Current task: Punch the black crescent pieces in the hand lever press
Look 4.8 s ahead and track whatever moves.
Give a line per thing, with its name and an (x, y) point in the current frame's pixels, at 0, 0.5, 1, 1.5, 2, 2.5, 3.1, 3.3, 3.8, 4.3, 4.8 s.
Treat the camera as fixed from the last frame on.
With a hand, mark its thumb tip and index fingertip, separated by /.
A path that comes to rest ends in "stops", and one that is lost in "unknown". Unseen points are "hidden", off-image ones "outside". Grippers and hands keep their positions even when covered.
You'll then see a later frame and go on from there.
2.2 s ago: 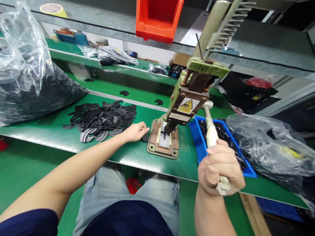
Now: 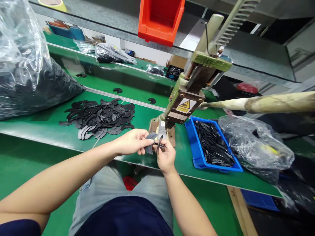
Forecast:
black crescent piece: (159, 143) (159, 145) (159, 143) (185, 139) hidden hidden hidden hidden hidden hidden hidden
black crescent piece: (150, 141) (153, 142) (155, 142) (183, 139) hidden hidden hidden hidden hidden hidden hidden
small black strip clip: hidden hidden hidden hidden hidden hidden hidden hidden (214, 140) (207, 147) (158, 161)
left hand: (158, 143)/(147, 144) (161, 144)/(149, 144) (161, 145)/(157, 138) (150, 146)/(146, 149) (145, 153)/(143, 155) (145, 154)/(143, 156) (146, 154)/(143, 156) (146, 153)/(143, 156) (145, 152)/(142, 155) (149, 151)/(146, 152) (159, 163)/(161, 157)
right hand: (154, 144)/(156, 145) (158, 148)/(157, 145) (160, 152)/(159, 151) (189, 140)/(188, 139) (219, 101)/(223, 100) unknown

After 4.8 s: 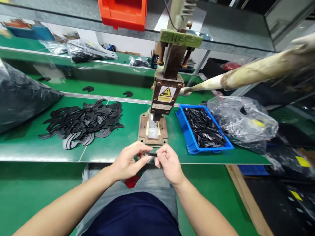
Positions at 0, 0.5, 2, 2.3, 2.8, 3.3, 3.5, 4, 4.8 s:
tape-wrapped press lever: (236, 78) (236, 78) (191, 114) (190, 113) (190, 114) (191, 115) (192, 115) (193, 116) (190, 114)
small black strip clip: (152, 155) (151, 156) (153, 124) stops
black crescent piece: hidden hidden hidden (119, 125) (127, 128) (133, 127) (145, 121) (150, 125) (153, 125)
left hand: (150, 157)/(152, 151) (149, 157)/(151, 156) (133, 123)/(136, 120) (115, 129)/(119, 125) (125, 133)/(130, 127) (139, 120)/(132, 124) (150, 122)/(143, 123) (156, 123)/(150, 124) (148, 130)/(150, 128)
right hand: (158, 152)/(158, 154) (156, 152)/(156, 154) (186, 143)/(190, 147) (187, 143)/(190, 148) (187, 143)/(190, 147) (188, 143)/(190, 148) (189, 144)/(190, 148) (190, 145)/(191, 149) (188, 141)/(191, 147)

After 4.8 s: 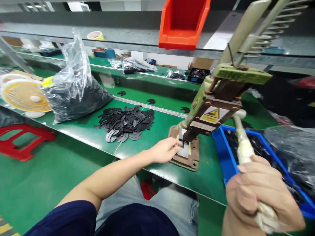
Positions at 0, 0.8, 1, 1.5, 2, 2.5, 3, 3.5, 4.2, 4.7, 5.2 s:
tape-wrapped press lever: (245, 147) (245, 148) (245, 149) (245, 149) (246, 150) (246, 150) (246, 149) outside stops
small black strip clip: (183, 141) (183, 141) (183, 141) (183, 141) (183, 141) (183, 141) (183, 141) (181, 144) (178, 160) (175, 162) (179, 168)
black crescent piece: (184, 142) (184, 142) (184, 142) (184, 142) (184, 142) (184, 142) (184, 142) (178, 143) (172, 158) (171, 158) (175, 167)
black crescent piece: hidden (147, 143) (150, 144) (167, 136) (176, 137) (177, 139) (176, 138) (171, 141) (165, 154) (168, 159) (171, 167)
left hand: (178, 147)/(180, 146) (144, 146)/(145, 141) (147, 147)/(145, 144) (169, 139)/(161, 139) (180, 139)/(174, 138) (182, 140)/(174, 140) (182, 141)/(175, 140) (178, 140)/(168, 142) (176, 157)/(163, 156) (171, 157)/(164, 160) (176, 162)/(170, 160)
right hand: (239, 184)/(242, 193) (240, 182)/(242, 193) (240, 183)/(242, 193) (241, 184)/(243, 194) (242, 185)/(242, 195) (245, 186)/(244, 195) (249, 189)/(244, 197) (245, 146)/(267, 136) (172, 160)/(171, 158) (173, 165)/(171, 162) (179, 174)/(175, 169)

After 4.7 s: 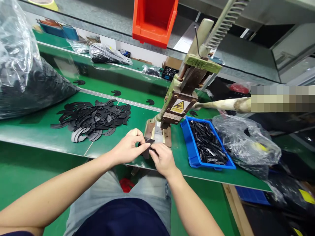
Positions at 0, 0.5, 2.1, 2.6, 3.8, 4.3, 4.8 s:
tape-wrapped press lever: (246, 105) (246, 105) (246, 105) (246, 105) (246, 105) (253, 107) (201, 129)
black crescent piece: (149, 146) (152, 152) hidden hidden hidden hidden hidden
small black strip clip: hidden hidden (204, 130) (195, 134) (155, 151) (157, 132) (159, 131)
left hand: (149, 144)/(143, 149) (153, 148)/(147, 147) (146, 153)/(143, 156) (147, 154)/(143, 156) (158, 157)/(154, 152) (158, 132)/(158, 133) (156, 131)/(158, 131)
right hand: (150, 151)/(148, 149) (155, 157)/(152, 154) (205, 128)/(208, 126) (193, 134)/(196, 133) (165, 158)/(161, 149) (314, 93)/(258, 97) (196, 155)/(196, 161)

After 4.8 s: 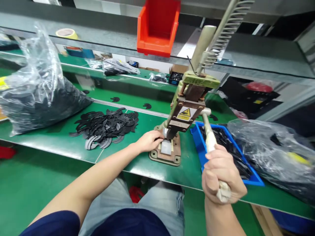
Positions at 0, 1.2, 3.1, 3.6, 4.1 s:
black crescent piece: hidden (147, 136) (165, 139) stops
left hand: (162, 140)/(164, 140) (147, 142)/(145, 137) (102, 136)/(99, 134) (100, 138)/(93, 134) (107, 134)/(101, 139)

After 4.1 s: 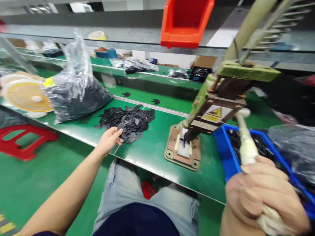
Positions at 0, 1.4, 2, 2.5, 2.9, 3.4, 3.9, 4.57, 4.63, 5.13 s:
tape-wrapped press lever: (248, 147) (252, 148) outside stops
small black strip clip: (183, 140) (183, 140) (184, 149) (190, 165) (187, 162) (188, 167) (187, 167) (200, 171) (206, 166) hidden
black crescent piece: (185, 142) (185, 142) (182, 148) (185, 163) (186, 157) (186, 166) (185, 166) (195, 171) (202, 167) hidden
black crescent piece: (120, 130) (178, 138) (173, 145) (176, 157) (179, 154) (183, 169) (181, 169) (190, 170) (198, 166) hidden
left hand: (127, 130)/(121, 134) (185, 139)/(178, 138) (182, 144)/(171, 145) (188, 158)/(173, 157) (182, 158)/(174, 154) (186, 164)/(178, 165) (188, 163)/(176, 166) (191, 168)/(184, 169) (188, 165)/(180, 167) (174, 163)/(169, 167)
right hand: (245, 191)/(247, 196) (256, 189)/(253, 198) (217, 153)/(227, 143) (181, 161)/(180, 162) (185, 165)/(182, 166) (188, 173)/(186, 172) (189, 176)/(186, 173) (206, 172)/(201, 169) (211, 168)/(207, 165) (289, 104)/(286, 106)

